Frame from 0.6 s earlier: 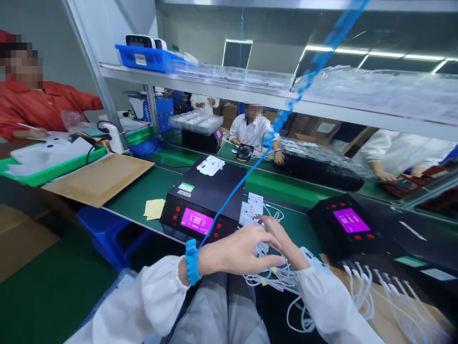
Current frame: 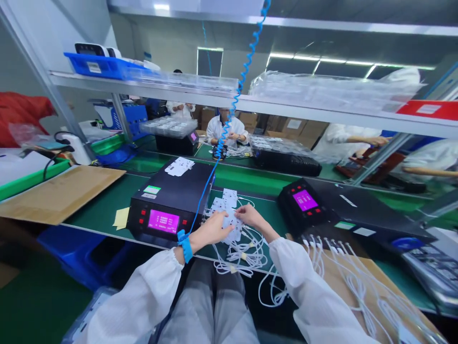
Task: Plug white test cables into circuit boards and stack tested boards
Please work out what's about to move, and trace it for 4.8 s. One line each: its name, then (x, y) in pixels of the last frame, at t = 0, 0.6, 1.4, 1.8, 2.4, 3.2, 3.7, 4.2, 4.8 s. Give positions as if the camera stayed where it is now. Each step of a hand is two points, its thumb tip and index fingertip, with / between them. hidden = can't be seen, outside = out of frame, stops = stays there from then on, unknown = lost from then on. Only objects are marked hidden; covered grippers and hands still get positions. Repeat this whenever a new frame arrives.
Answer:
white circuit board: (228, 226) (249, 218) (257, 202) (254, 203) (259, 206) (250, 205) (252, 206) (258, 201) (264, 195)
white circuit board: (235, 232) (235, 232) (235, 232) (236, 227) (236, 220) (243, 213) hidden hidden hidden
left hand: (234, 227)/(230, 218) (245, 206)/(240, 221) (252, 212)/(252, 222) (252, 209)/(250, 221) (230, 209)/(233, 213) (244, 212)/(244, 218) (247, 200)/(253, 211) (249, 198)/(245, 214) (259, 212)/(261, 215)
right hand: (233, 215)/(234, 217) (245, 217)/(246, 218) (260, 194)/(259, 196) (261, 199)/(260, 198) (261, 201)/(271, 190) (247, 209)/(240, 209) (249, 211)/(243, 209) (258, 199)/(253, 199) (276, 189)/(269, 196)

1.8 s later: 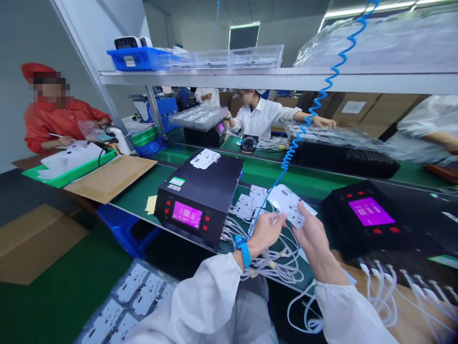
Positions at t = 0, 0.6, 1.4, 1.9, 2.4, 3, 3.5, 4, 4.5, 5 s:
white circuit board: (291, 205) (296, 210) (286, 208) (288, 210) (297, 205) (305, 198) (303, 199) (302, 198) (312, 199) (301, 198)
white circuit board: (266, 228) (265, 223) (277, 219) hidden hidden hidden hidden hidden hidden hidden
white test cables: (273, 260) (272, 260) (273, 258) (276, 262) (278, 262) (281, 268) (282, 268) (284, 269) (273, 263) (273, 263)
left hand: (288, 214)/(284, 228) (259, 209)/(262, 214) (278, 217)/(277, 224) (283, 202)/(289, 217) (285, 201)/(278, 218) (296, 218)/(299, 222) (298, 214)/(300, 219) (300, 213)/(298, 217) (271, 209)/(262, 204) (254, 187)/(253, 189)
right hand: (301, 203)/(300, 201) (300, 205)/(316, 192) (282, 213)/(272, 211) (285, 216)/(276, 212) (298, 204)/(290, 202) (326, 193)/(313, 199) (325, 201)/(316, 201) (324, 193)/(317, 197) (319, 194)/(322, 195) unknown

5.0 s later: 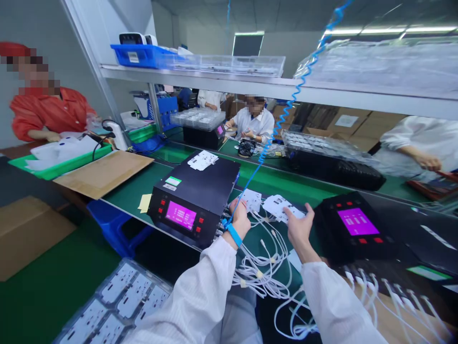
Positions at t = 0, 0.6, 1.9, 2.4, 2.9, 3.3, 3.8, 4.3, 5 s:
white circuit board: (293, 204) (278, 201) (301, 201) (309, 203) (297, 212) (302, 216) (310, 190) (292, 199) (296, 200)
white circuit board: (236, 204) (254, 197) hidden hidden hidden hidden hidden hidden hidden
white circuit board: (252, 200) (252, 200) (252, 200) (252, 200) (252, 200) (253, 200) (277, 195) (283, 206) hidden
white test cables: (263, 268) (258, 266) (270, 276) (269, 275) (261, 268) (261, 268) (261, 268) (266, 268) (266, 266)
left hand: (249, 191)/(247, 193) (264, 199)/(257, 214) (288, 220)/(290, 221) (290, 219)/(286, 223) (254, 212)/(250, 204) (259, 188)/(256, 190) (270, 190)/(274, 200) (283, 192)/(277, 204) (290, 195)/(289, 208)

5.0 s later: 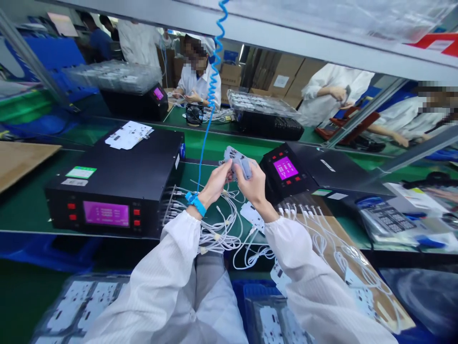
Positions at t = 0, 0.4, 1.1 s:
white circuit board: (238, 162) (249, 162) (253, 168)
left hand: (232, 159)/(234, 171) (246, 182)/(244, 184) (247, 184)/(248, 180)
right hand: (237, 165)/(236, 162) (260, 157)/(257, 160) (258, 169)/(261, 168)

